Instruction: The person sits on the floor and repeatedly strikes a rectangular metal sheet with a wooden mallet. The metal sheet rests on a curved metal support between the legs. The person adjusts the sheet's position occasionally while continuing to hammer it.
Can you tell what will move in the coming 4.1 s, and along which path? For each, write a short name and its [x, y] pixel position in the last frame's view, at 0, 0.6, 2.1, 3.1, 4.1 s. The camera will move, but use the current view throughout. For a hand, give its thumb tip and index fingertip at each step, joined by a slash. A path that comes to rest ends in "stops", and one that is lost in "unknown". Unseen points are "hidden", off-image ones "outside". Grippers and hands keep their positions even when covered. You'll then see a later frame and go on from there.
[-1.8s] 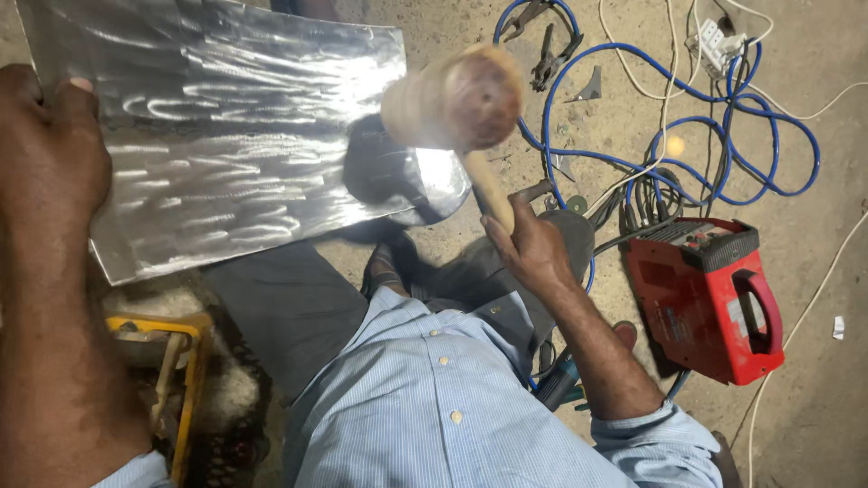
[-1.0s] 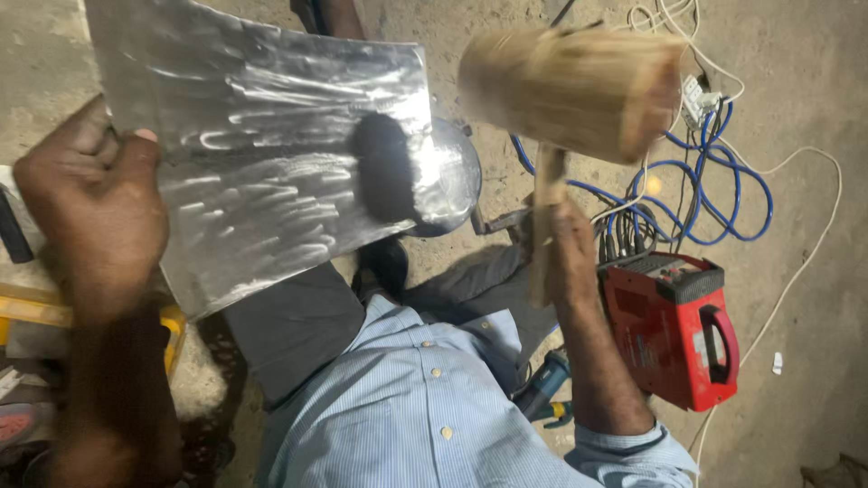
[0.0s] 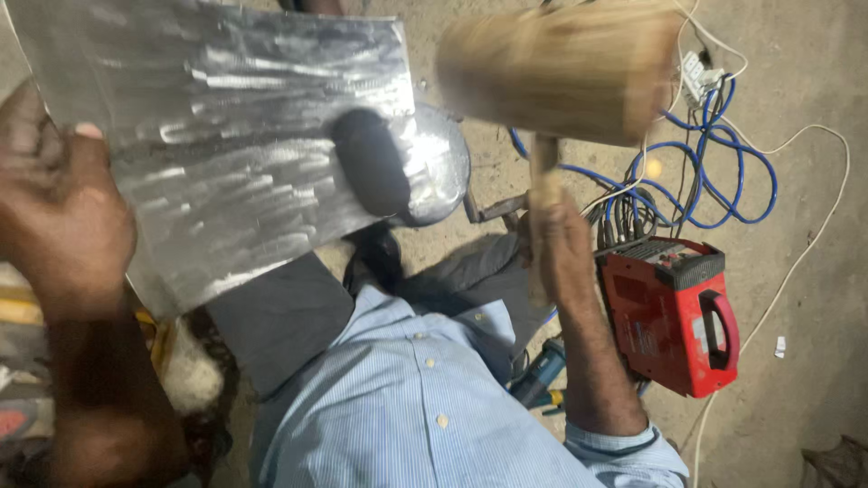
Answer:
wooden mallet: [556, 92] [698, 158] [581, 209] [455, 189] [444, 133]
rectangular shiny metal sheet: [233, 142] [226, 143] [248, 126] [289, 117] [270, 111]
left hand: [76, 145]/[65, 91] [57, 149]/[89, 167] [77, 124]/[63, 64] [136, 120]/[104, 86] [69, 98]/[80, 57]
right hand: [547, 207]/[525, 213] [584, 247]/[557, 231] [505, 254]/[510, 234] [462, 251]/[474, 245] [488, 224]/[495, 219]

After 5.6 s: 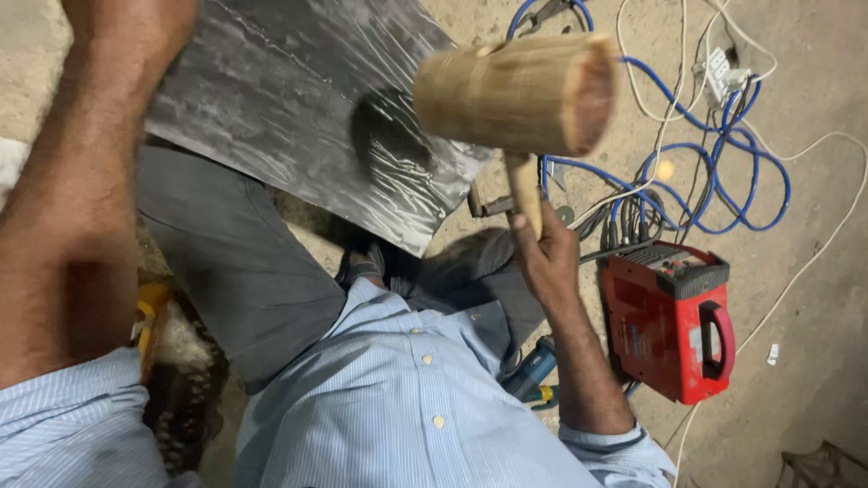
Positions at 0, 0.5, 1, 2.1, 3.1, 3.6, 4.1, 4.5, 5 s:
wooden mallet: [515, 108] [505, 133] [499, 189] [498, 184] [497, 182] [493, 178] [468, 203] [482, 198] [479, 201]
rectangular shiny metal sheet: hidden hidden hidden [370, 82] [383, 58] [412, 43] [407, 33] [385, 43] [394, 57]
right hand: [514, 220]/[516, 218] [499, 236]/[513, 229] [497, 265]/[518, 267] [498, 263]/[517, 261] [497, 261]/[515, 261] [493, 268]/[508, 264] [482, 281]/[500, 276] stops

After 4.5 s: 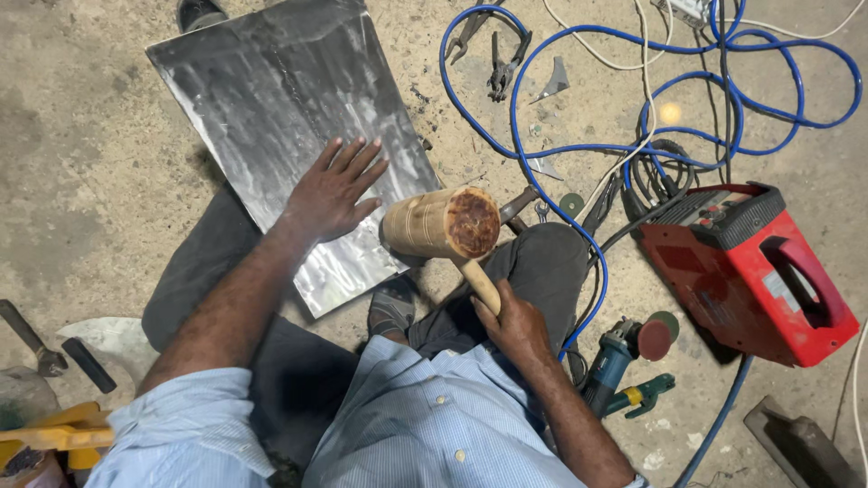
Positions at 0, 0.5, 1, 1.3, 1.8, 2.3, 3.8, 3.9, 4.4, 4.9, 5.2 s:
wooden mallet: [445, 230] [442, 236] [435, 214] [452, 208] [517, 226] [459, 203] [425, 170] [478, 119] [481, 145] [581, 118] [443, 128]
rectangular shiny metal sheet: [298, 142] [310, 149] [369, 105] [345, 97] [348, 106] [347, 108] [363, 114] [358, 112] [369, 110] [376, 124] [380, 129]
left hand: [382, 204]/[386, 158] [362, 213]/[353, 168] [307, 163]/[290, 178] [283, 142]/[270, 160] [280, 137]/[265, 153] [277, 137]/[257, 154] [292, 148]/[268, 159] [295, 151]/[274, 163] [310, 155]/[287, 167] [309, 149]/[285, 158] [315, 151]/[289, 160]
right hand: [474, 305]/[494, 295] [470, 309]/[491, 299] [466, 299]/[477, 300] [487, 278]/[487, 294] [468, 263]/[468, 252] [470, 263]/[479, 249] [483, 253]/[486, 255] [499, 250]/[497, 255] [496, 256]/[500, 261] [501, 261]/[493, 252] [486, 237]/[492, 239]

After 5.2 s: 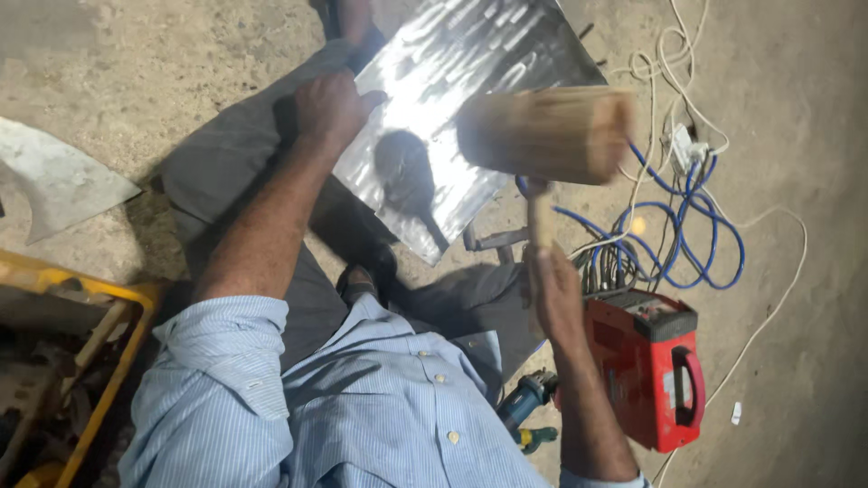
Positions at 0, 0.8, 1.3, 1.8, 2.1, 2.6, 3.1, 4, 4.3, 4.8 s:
wooden mallet: [545, 144] [460, 163] [485, 125] [503, 138] [554, 213] [491, 203] [493, 190] [476, 192] [479, 203] [459, 203]
rectangular shiny metal sheet: [458, 108] [456, 121] [462, 103] [451, 109] [453, 101] [439, 98] [421, 78] [427, 87] [450, 109] [478, 106]
left hand: [388, 91]/[351, 82] [377, 89]/[340, 78] [384, 85]/[347, 77] [369, 76]/[338, 44] [364, 68]/[323, 61] [362, 62]/[323, 58] [354, 41]/[312, 34] [357, 67]/[314, 50] [377, 69]/[359, 30] [374, 76]/[357, 88]
right hand: [539, 250]/[527, 253] [505, 242]/[512, 245] [511, 225]/[506, 233] [522, 245]/[514, 248] [522, 263]/[526, 256] [515, 262]/[522, 243] [517, 263]/[526, 252] [499, 277]/[505, 275] [488, 289]/[498, 277] [472, 282]/[473, 279]

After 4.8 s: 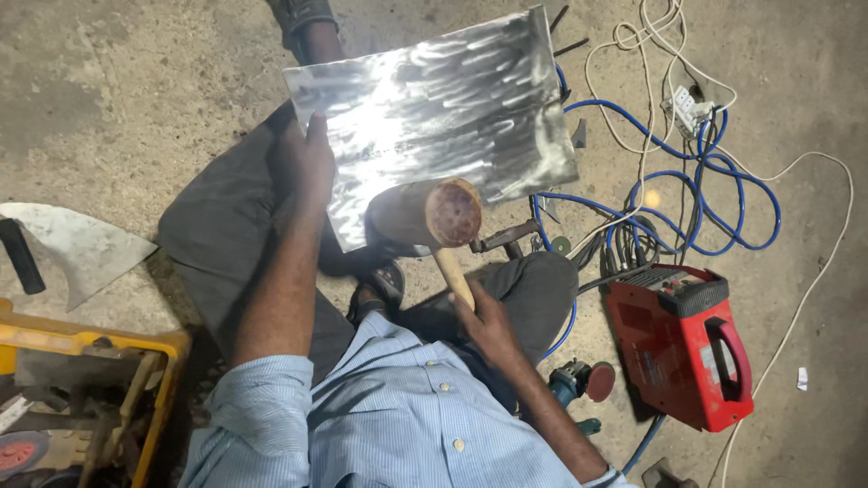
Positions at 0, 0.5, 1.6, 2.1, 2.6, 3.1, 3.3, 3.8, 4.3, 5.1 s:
wooden mallet: [431, 221] [504, 194] [643, 223] [670, 187] [667, 214] [524, 185] [525, 126] [603, 130] [624, 174] [571, 172]
rectangular shiny metal sheet: [434, 125] [448, 127] [451, 137] [445, 138] [454, 139] [448, 142] [448, 147] [441, 136] [427, 144] [433, 146]
left hand: [325, 113]/[314, 126] [342, 106]/[335, 103] [352, 116]/[335, 125] [342, 121]/[329, 128] [348, 123]/[333, 135] [341, 123]/[326, 134] [338, 123]/[324, 135] [339, 125]/[325, 136] [331, 129]/[317, 137] [334, 119]/[322, 132]
right hand: [454, 299]/[457, 295] [516, 276]/[491, 266] [533, 291]/[519, 291] [534, 254]/[515, 248] [525, 246]/[517, 234] [476, 237]/[482, 228] [499, 224]/[496, 217] [524, 239]/[523, 224] [535, 243]/[524, 251] [536, 274]/[517, 261]

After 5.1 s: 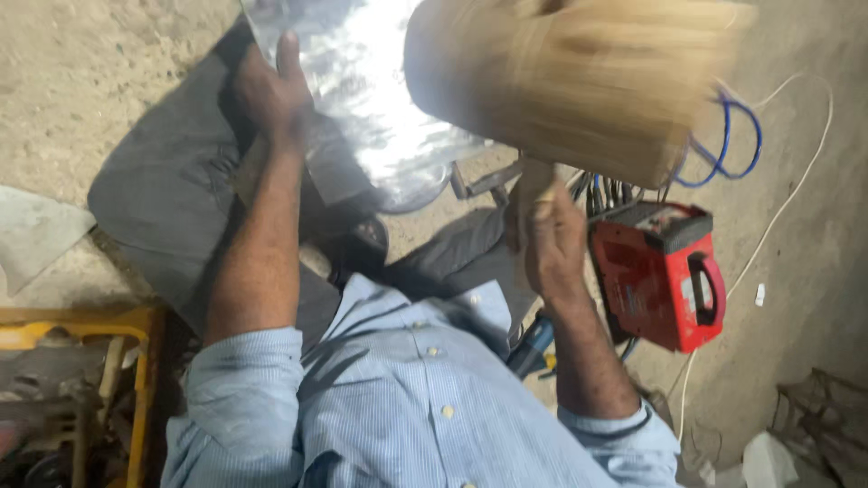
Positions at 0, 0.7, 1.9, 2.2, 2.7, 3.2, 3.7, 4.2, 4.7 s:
wooden mallet: [570, 92] [487, 187] [676, 114] [443, 136] [461, 125] [558, 71] [585, 50] [626, 60] [602, 103]
rectangular shiny metal sheet: [407, 68] [419, 58] [413, 70] [411, 74] [414, 94] [422, 96] [408, 91] [395, 95] [393, 102]
left hand: [285, 39]/[273, 56] [275, 20]/[265, 37] [285, 35]/[268, 42] [290, 37]/[272, 51] [295, 45]/[277, 61] [296, 54]/[280, 68] [293, 53]/[272, 71] [278, 54]/[254, 71] [278, 50]/[255, 69]
right hand: [531, 212]/[510, 198] [473, 224]/[476, 212] [543, 231]/[530, 227] [472, 218]/[479, 210] [469, 212]/[481, 202] [508, 191]/[507, 191] [516, 188]/[520, 179] [518, 188]/[521, 175] [506, 210]/[510, 205]

